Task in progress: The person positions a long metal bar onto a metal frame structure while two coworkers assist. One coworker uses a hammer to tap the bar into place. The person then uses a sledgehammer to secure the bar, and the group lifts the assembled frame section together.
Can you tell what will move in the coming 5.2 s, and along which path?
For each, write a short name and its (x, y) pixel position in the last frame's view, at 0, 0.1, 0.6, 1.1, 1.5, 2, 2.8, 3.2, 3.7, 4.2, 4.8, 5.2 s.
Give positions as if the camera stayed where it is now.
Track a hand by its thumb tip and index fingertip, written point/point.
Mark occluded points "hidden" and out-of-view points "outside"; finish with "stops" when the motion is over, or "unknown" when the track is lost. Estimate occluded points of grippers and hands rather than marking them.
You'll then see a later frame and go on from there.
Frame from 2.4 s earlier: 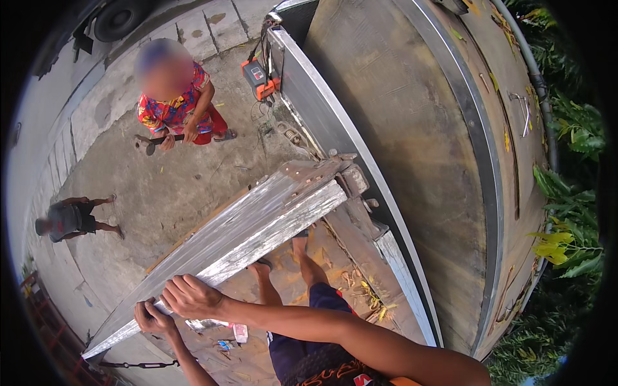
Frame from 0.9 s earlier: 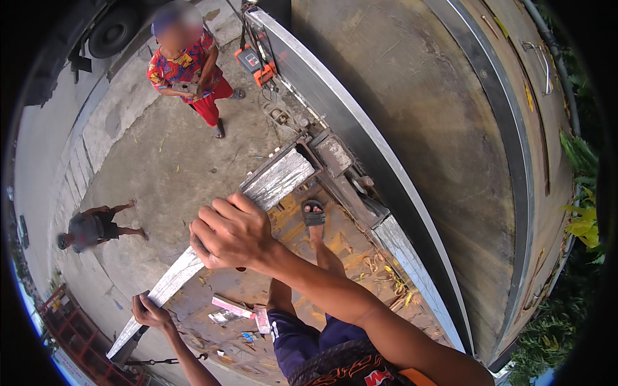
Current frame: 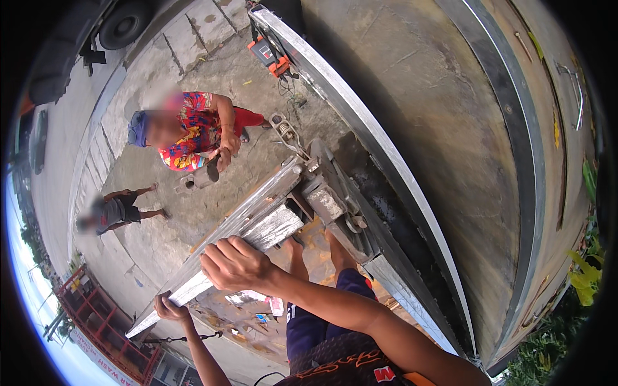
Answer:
long silver metal truck side panel: (201, 272) (200, 273) (192, 279) (172, 307) (191, 295) (186, 300) (188, 289) stops
left hand: (162, 297)/(168, 294) (162, 296)/(168, 293) (168, 284)/(172, 283) (177, 267)/(180, 266) (193, 256)/(194, 249) (197, 256)/(200, 255) (208, 256)/(203, 260) (209, 256)/(205, 260) (206, 256)/(203, 261) stops
right hand: (212, 258)/(222, 262) (210, 257)/(223, 262) (199, 266)/(204, 259) (195, 248)/(213, 232) (199, 247)/(213, 231) (231, 265)/(229, 250) (387, 196)/(396, 193) (389, 196)/(397, 192) (383, 199)/(390, 208) (386, 200)/(394, 197) (383, 200)/(393, 197) (383, 206)/(390, 202)

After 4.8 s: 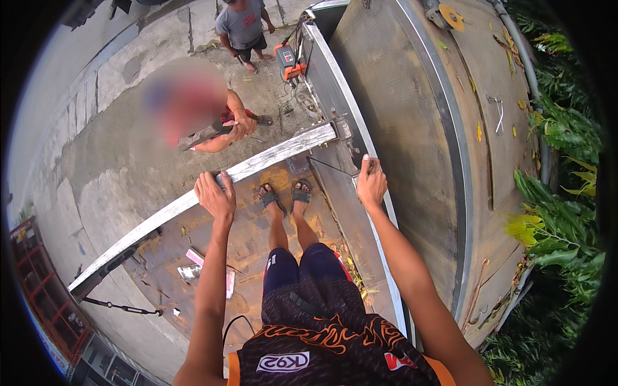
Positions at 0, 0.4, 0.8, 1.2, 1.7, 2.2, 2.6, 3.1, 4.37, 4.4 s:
long silver metal truck side panel: (191, 200) (190, 199) (227, 171) (232, 175) (228, 173) (227, 170) (228, 173) (231, 173) (242, 162) (241, 162)
left hand: (223, 171)/(215, 177) (221, 174)/(214, 179) (216, 177)/(215, 181) (207, 178)/(210, 185) (206, 169)/(207, 177) (203, 166)/(201, 174) (201, 175)/(201, 180) (203, 179)/(203, 182) (211, 180)/(210, 184) (211, 181)/(210, 185)
right hand: (364, 156)/(368, 163) (364, 159)/(366, 164) (267, 158)/(275, 154) (263, 149)/(272, 155) (264, 141)/(270, 142) (258, 139)/(263, 141) (254, 146)/(263, 149) (256, 150)/(264, 153) (262, 149)/(271, 157) (263, 149)/(272, 157)

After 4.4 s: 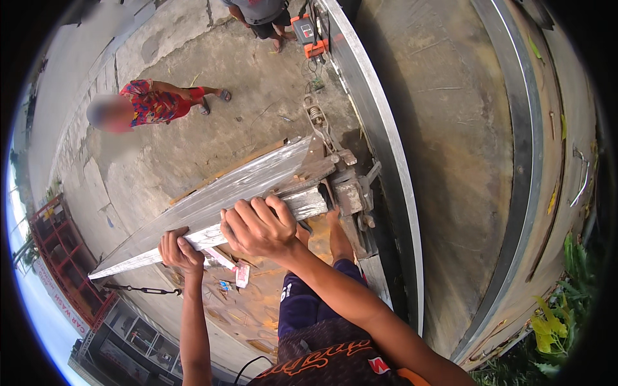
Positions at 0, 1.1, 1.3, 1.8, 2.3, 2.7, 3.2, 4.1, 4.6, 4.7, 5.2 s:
long silver metal truck side panel: (210, 216) (205, 216) (205, 216) (187, 226) (172, 236) (168, 236) (171, 237) (178, 232) stops
left hand: (181, 235)/(185, 231) (184, 220)/(186, 218) (183, 218)/(186, 218) (193, 215)/(190, 215) (217, 227)/(198, 212) (217, 225)/(201, 206) (213, 221)/(200, 204) (210, 222)/(197, 206) stops
right hand: (228, 211)/(242, 221) (329, 233)/(297, 177) (322, 216)/(280, 170) (329, 203)/(292, 159) (383, 234)/(397, 213) (381, 236)/(388, 227) (382, 233)/(389, 230) (380, 235)/(386, 232) (375, 238)/(382, 235) (374, 239)/(381, 235) (377, 238)/(377, 224)

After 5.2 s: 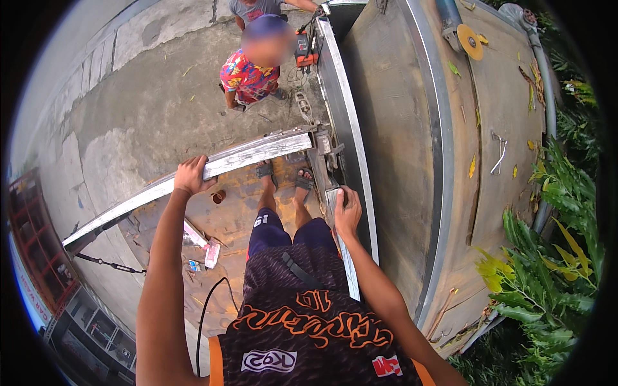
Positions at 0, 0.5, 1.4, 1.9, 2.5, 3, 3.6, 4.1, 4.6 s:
long silver metal truck side panel: (186, 176) (186, 179) (184, 180) (179, 182) (180, 194) (176, 189) (163, 193) (143, 204) (148, 202)
left hand: (213, 178)/(205, 159) (212, 176)/(203, 161) (212, 174)/(203, 160) (216, 175)/(205, 161) (228, 163)/(208, 153) (230, 162)/(209, 150) (195, 159)/(193, 163) (166, 172)/(163, 173) (164, 169)/(162, 183)
right hand: (339, 187)/(340, 183) (339, 150)/(330, 124) (344, 154)/(352, 133) (335, 184)/(345, 170) (228, 162)/(245, 136) (234, 166)/(249, 136) (248, 168)/(256, 138) (263, 164)/(267, 134) (220, 185)/(213, 155)

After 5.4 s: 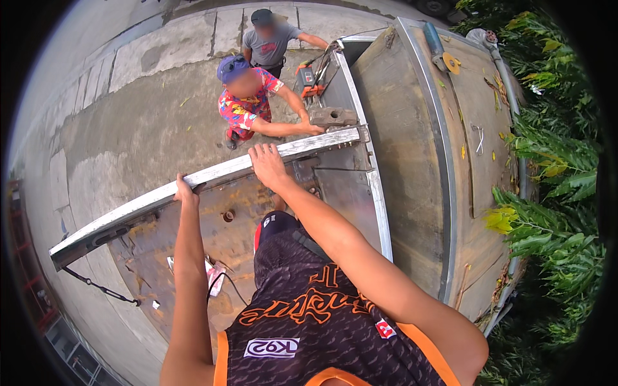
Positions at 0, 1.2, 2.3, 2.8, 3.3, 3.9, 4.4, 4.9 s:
long silver metal truck side panel: (210, 177) (206, 178) (205, 178) (205, 178) (205, 179) (234, 173) stops
left hand: (182, 171)/(184, 179) (183, 173)/(184, 183) (185, 171)/(181, 187) (184, 173)/(185, 181) (182, 174)/(186, 179) (162, 186)/(170, 189) (156, 189)/(159, 199) (153, 194)/(157, 199)
right hand: (253, 164)/(253, 151) (222, 172)/(222, 165) (221, 171)/(222, 165) (222, 171)/(222, 165) (221, 175)/(222, 166) (277, 171)/(283, 150) (277, 163)/(280, 154) (280, 159)/(282, 156)

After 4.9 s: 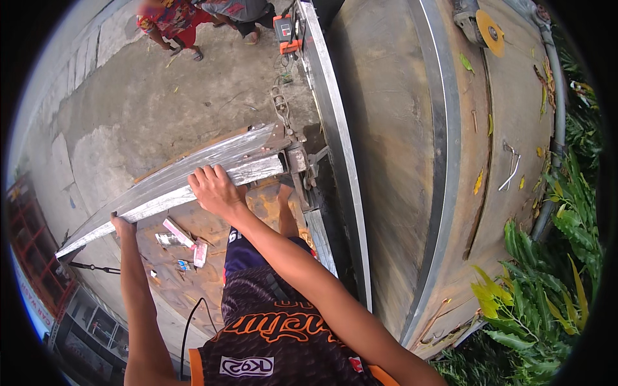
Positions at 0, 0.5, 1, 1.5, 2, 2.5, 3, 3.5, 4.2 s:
left hand: (113, 209)/(121, 207) (118, 215)/(122, 213) (115, 206)/(119, 207) (177, 197)/(167, 186) (173, 194)/(161, 183) (171, 190)/(160, 183) (163, 190)/(151, 184) (164, 196)/(150, 185) (169, 196)/(156, 185)
right hand: (200, 184)/(201, 181) (200, 187)/(204, 188) (200, 189)/(201, 178) (225, 231)/(232, 218) (136, 171)/(151, 142) (191, 179)/(200, 170) (182, 169)/(193, 173) (187, 177)/(192, 177) (189, 175)/(195, 176)

